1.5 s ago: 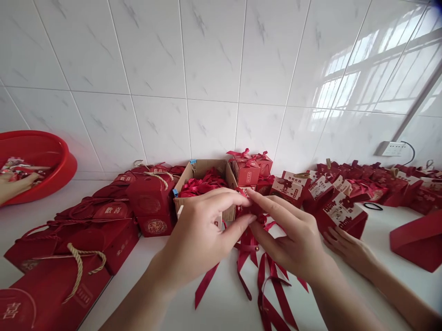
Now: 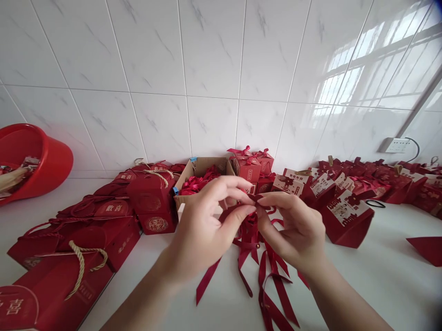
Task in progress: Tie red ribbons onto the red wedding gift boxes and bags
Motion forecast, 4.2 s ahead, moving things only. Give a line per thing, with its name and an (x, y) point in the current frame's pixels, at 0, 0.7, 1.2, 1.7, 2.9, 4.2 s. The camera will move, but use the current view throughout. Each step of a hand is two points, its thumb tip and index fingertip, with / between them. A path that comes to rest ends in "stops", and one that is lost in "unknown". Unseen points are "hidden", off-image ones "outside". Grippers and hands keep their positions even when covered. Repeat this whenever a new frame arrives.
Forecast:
red satin ribbon: (249, 200) (236, 206) (234, 207) (244, 195) (243, 201) (235, 191)
gift box with cartoon wedding couple: (182, 213) (201, 232) (201, 234) (200, 244) (224, 261) (234, 236)
left hand: (244, 202)/(247, 189) (196, 209)/(199, 209) (195, 218)/(198, 213) (206, 216)/(202, 221) (236, 221)/(223, 215) (235, 197)/(223, 198)
right hand: (263, 213)/(260, 209) (267, 203)/(267, 201) (265, 204)/(264, 203) (266, 191)/(273, 183) (244, 220)/(238, 218) (245, 209)/(243, 194)

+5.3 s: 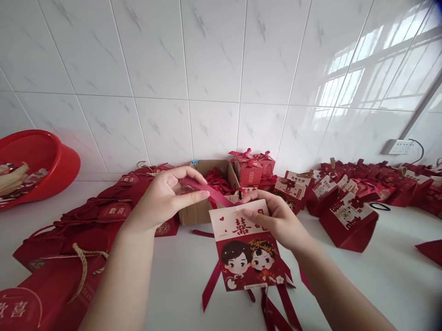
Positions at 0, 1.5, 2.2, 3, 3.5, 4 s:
red satin ribbon: (211, 192) (247, 186) (246, 186) (251, 186) (250, 189) (248, 188)
gift box with cartoon wedding couple: (247, 246) (254, 234) (251, 236) (250, 245) stops
left hand: (212, 192)/(206, 183) (245, 201)/(249, 197) (241, 197)/(237, 196) (247, 201)/(237, 195) (249, 204)/(235, 196) (244, 207)/(240, 187)
right hand: (245, 209)/(243, 205) (254, 199)/(255, 194) (249, 212)/(254, 195) (254, 202)/(255, 199) (253, 201)/(256, 199) (253, 200)/(258, 194)

